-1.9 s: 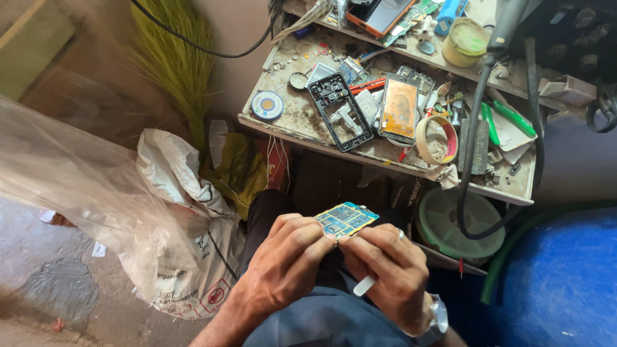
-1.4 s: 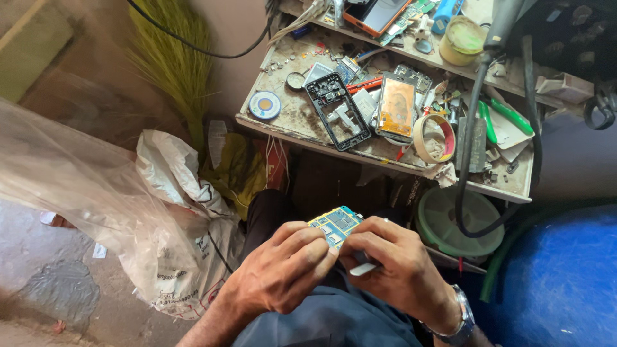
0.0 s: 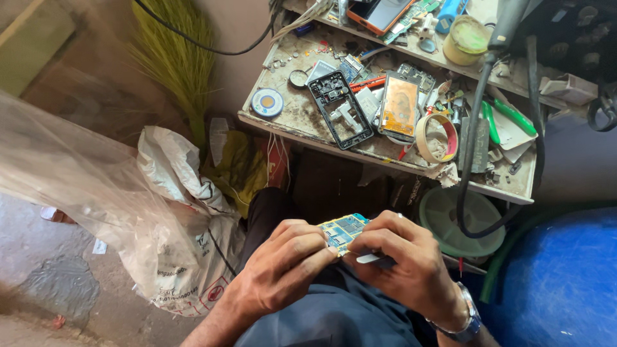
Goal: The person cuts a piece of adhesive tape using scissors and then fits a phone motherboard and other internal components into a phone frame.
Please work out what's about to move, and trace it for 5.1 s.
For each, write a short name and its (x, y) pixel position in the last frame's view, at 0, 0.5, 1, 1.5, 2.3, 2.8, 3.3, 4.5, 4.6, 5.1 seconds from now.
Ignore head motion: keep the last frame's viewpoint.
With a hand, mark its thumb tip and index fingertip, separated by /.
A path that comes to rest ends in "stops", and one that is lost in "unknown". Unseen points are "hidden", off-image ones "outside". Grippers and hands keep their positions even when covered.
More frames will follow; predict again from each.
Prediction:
blue-green phone motherboard: (340, 233) (344, 231) (344, 232) (343, 242) (340, 243) (340, 240) (337, 238) (332, 233) (334, 233) (371, 207)
metal tweezers: (370, 257) (360, 291) (367, 280) (376, 262) (371, 260) (368, 265) (366, 265) (359, 252) (362, 254) (417, 233)
left hand: (323, 263)/(334, 247) (326, 252)/(333, 242) (328, 247)/(328, 238) (319, 253)/(340, 234) (331, 246)/(336, 226) (334, 247)/(332, 237) (333, 249)/(332, 228) (325, 216)/(322, 218) (329, 215)/(325, 218) (310, 101)/(296, 85)
right hand: (352, 259)/(357, 244) (347, 254)/(348, 245) (344, 243)/(354, 232) (349, 243)/(354, 229) (349, 243)/(353, 230) (346, 242)/(352, 234) (347, 241)/(351, 233) (358, 257)/(352, 225) (359, 258)/(356, 226) (372, 256)/(384, 214)

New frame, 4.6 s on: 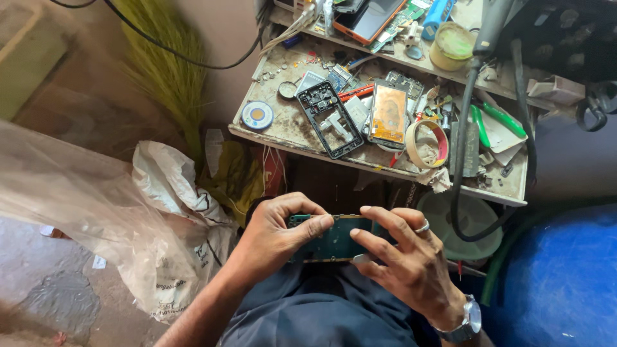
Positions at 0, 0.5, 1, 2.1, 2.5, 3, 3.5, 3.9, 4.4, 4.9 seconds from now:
blue-green phone motherboard: (334, 239) (370, 211) (397, 203) (337, 230) (332, 232) (327, 239) (323, 241) (327, 247) (323, 248) (326, 261)
black phone frame: (330, 120) (330, 120) (330, 125) (336, 224) (332, 227) (328, 236) (324, 239) (328, 245) (325, 246) (328, 259)
metal tweezers: (362, 259) (417, 236) (436, 232) (372, 249) (361, 254) (352, 262) (351, 268) (355, 256) (351, 254) (378, 254)
left hand: (328, 221)/(324, 224) (304, 108)/(290, 92) (308, 91)/(297, 94) (296, 212)/(309, 191) (287, 225)/(306, 190) (292, 231)/(299, 198) (290, 233)/(297, 203) (296, 244)/(302, 209) (300, 252)/(297, 206) (304, 258)/(305, 218)
right hand: (360, 263)/(355, 232) (373, 260)/(383, 218) (413, 249)/(407, 216) (344, 266)/(360, 230) (337, 270)/(353, 234) (334, 273)/(346, 239) (331, 279)/(346, 243) (333, 284)/(349, 238) (328, 289)/(347, 240) (346, 260)/(338, 239)

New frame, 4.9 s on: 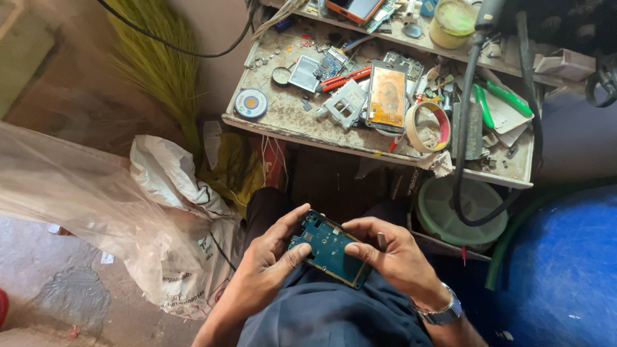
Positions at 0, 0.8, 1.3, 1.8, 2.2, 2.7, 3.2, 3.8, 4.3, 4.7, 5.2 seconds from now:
blue-green phone motherboard: (331, 250) (337, 241) (331, 245) (321, 236) (320, 233) (319, 226) (326, 231) (313, 232) (306, 238) (298, 241) (297, 245)
black phone frame: (332, 248) (337, 241) (331, 245) (319, 235) (317, 233) (314, 228) (320, 230) hidden hidden hidden hidden
metal tweezers: (382, 242) (380, 230) (368, 239) (354, 249) (342, 257) (335, 292) (341, 305) (329, 310) (320, 316) (344, 283) (342, 272)
left hand: (308, 248)/(308, 208) (307, 222)/(326, 216) (308, 223)/(326, 221) (273, 211)/(311, 183) (268, 216)/(306, 184) (266, 215)/(299, 180) (263, 217)/(298, 181) (287, 214)/(291, 182) (287, 217)/(287, 187) (278, 219)/(277, 189) (278, 226)/(275, 196)
right hand: (350, 249)/(342, 228) (355, 242)/(347, 234) (332, 256)/(348, 221) (322, 281)/(339, 232) (330, 274)/(342, 241) (338, 253)/(338, 246) (342, 263)/(341, 257) (328, 271)/(321, 260) (311, 283)/(310, 266) (311, 290)/(340, 233) (312, 285)/(334, 238)

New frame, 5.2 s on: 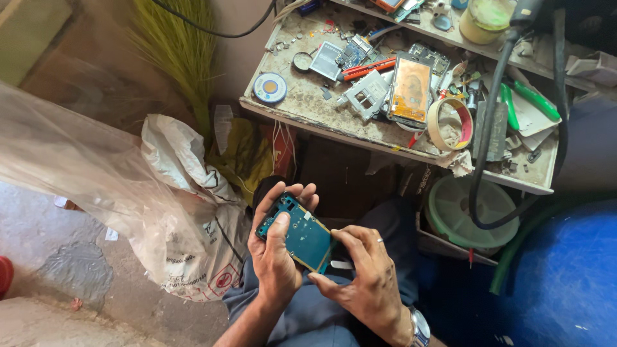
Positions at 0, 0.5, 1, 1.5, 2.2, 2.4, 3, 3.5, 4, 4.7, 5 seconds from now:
blue-green phone motherboard: (300, 235) (306, 242) (311, 245) (315, 250) (321, 251) stops
black phone frame: hidden (308, 241) (311, 245) (315, 250) (321, 251) stops
metal tweezers: (343, 265) (359, 239) (362, 246) (366, 249) (372, 243) stops
left hand: (282, 215)/(282, 186) (291, 218)/(295, 188) (305, 230)/(302, 218) (306, 234)/(303, 221) (311, 232)/(307, 222) (311, 232)/(309, 222) (316, 230)/(313, 220) stops
right hand: (312, 276)/(338, 231) (329, 242)/(322, 234) (331, 247)/(329, 227) (334, 252)/(330, 231) (341, 250)/(334, 229) (341, 250)/(334, 229) (344, 249)/(337, 227) (344, 247)/(338, 227) (341, 246)/(330, 230) (343, 245)/(337, 223) (341, 246)/(337, 225)

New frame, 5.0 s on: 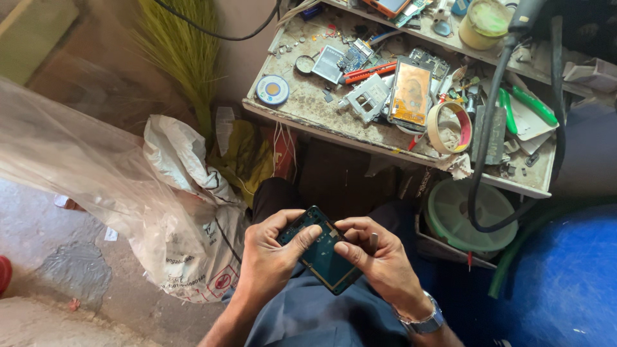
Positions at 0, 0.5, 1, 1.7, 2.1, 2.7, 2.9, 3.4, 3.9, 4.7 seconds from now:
blue-green phone motherboard: (322, 250) (322, 249) (323, 248) (329, 237) (338, 219) (335, 204) (336, 205) (332, 198) (333, 201) (327, 188)
black phone frame: (322, 250) (322, 249) (323, 248) (329, 237) (338, 219) (335, 204) (336, 205) (332, 198) (333, 201) (328, 186)
metal tweezers: (373, 242) (373, 241) (374, 240) (377, 230) (385, 217) (394, 218) (380, 215) (373, 210) (370, 208) (371, 205)
left hand: (316, 229)/(314, 220) (316, 229)/(313, 219) (317, 229)/(315, 219) (323, 216)/(322, 206) (332, 200)/(329, 189) (327, 199)/(325, 188) (337, 209)/(337, 196) (324, 196)/(330, 193) (335, 201)/(340, 190) (342, 225)/(300, 162)
right hand: (340, 249)/(336, 227) (340, 247)/(337, 228) (342, 246)/(339, 228) (346, 237)/(344, 218) (354, 219)/(354, 202) (363, 219)/(359, 201) (358, 218)/(350, 211) (357, 200)/(348, 205) (368, 211)/(339, 205) (348, 202)/(339, 202)

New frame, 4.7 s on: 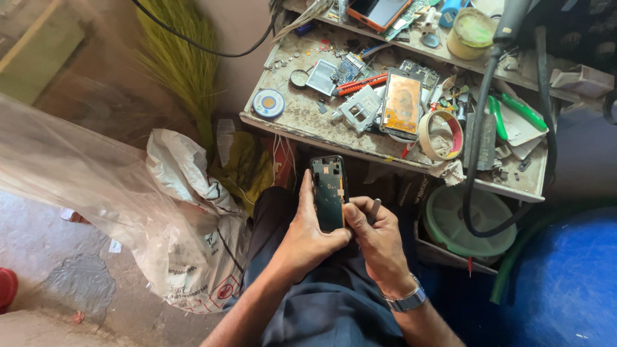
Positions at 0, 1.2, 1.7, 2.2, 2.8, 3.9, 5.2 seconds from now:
blue-green phone motherboard: (329, 196) (307, 199) (310, 204) (313, 207) (313, 207) (299, 217) (298, 197)
black phone frame: (330, 194) (416, 152) (429, 140) (437, 140) (427, 153) (370, 222) (439, 126)
metal tweezers: (373, 212) (460, 174) (473, 159) (474, 158) (468, 163) (400, 193) (475, 126)
left hand: (345, 232)/(302, 170) (308, 233)/(309, 168) (310, 243)/(313, 176) (313, 245)/(313, 178) (312, 246)/(316, 177) (299, 267)/(307, 182) (303, 233)/(299, 172)
right hand: (350, 209)/(341, 210) (436, 162)/(418, 164) (448, 147)/(435, 152) (449, 148)/(435, 154) (438, 154)/(423, 161) (375, 203)/(372, 225) (457, 121)/(462, 138)

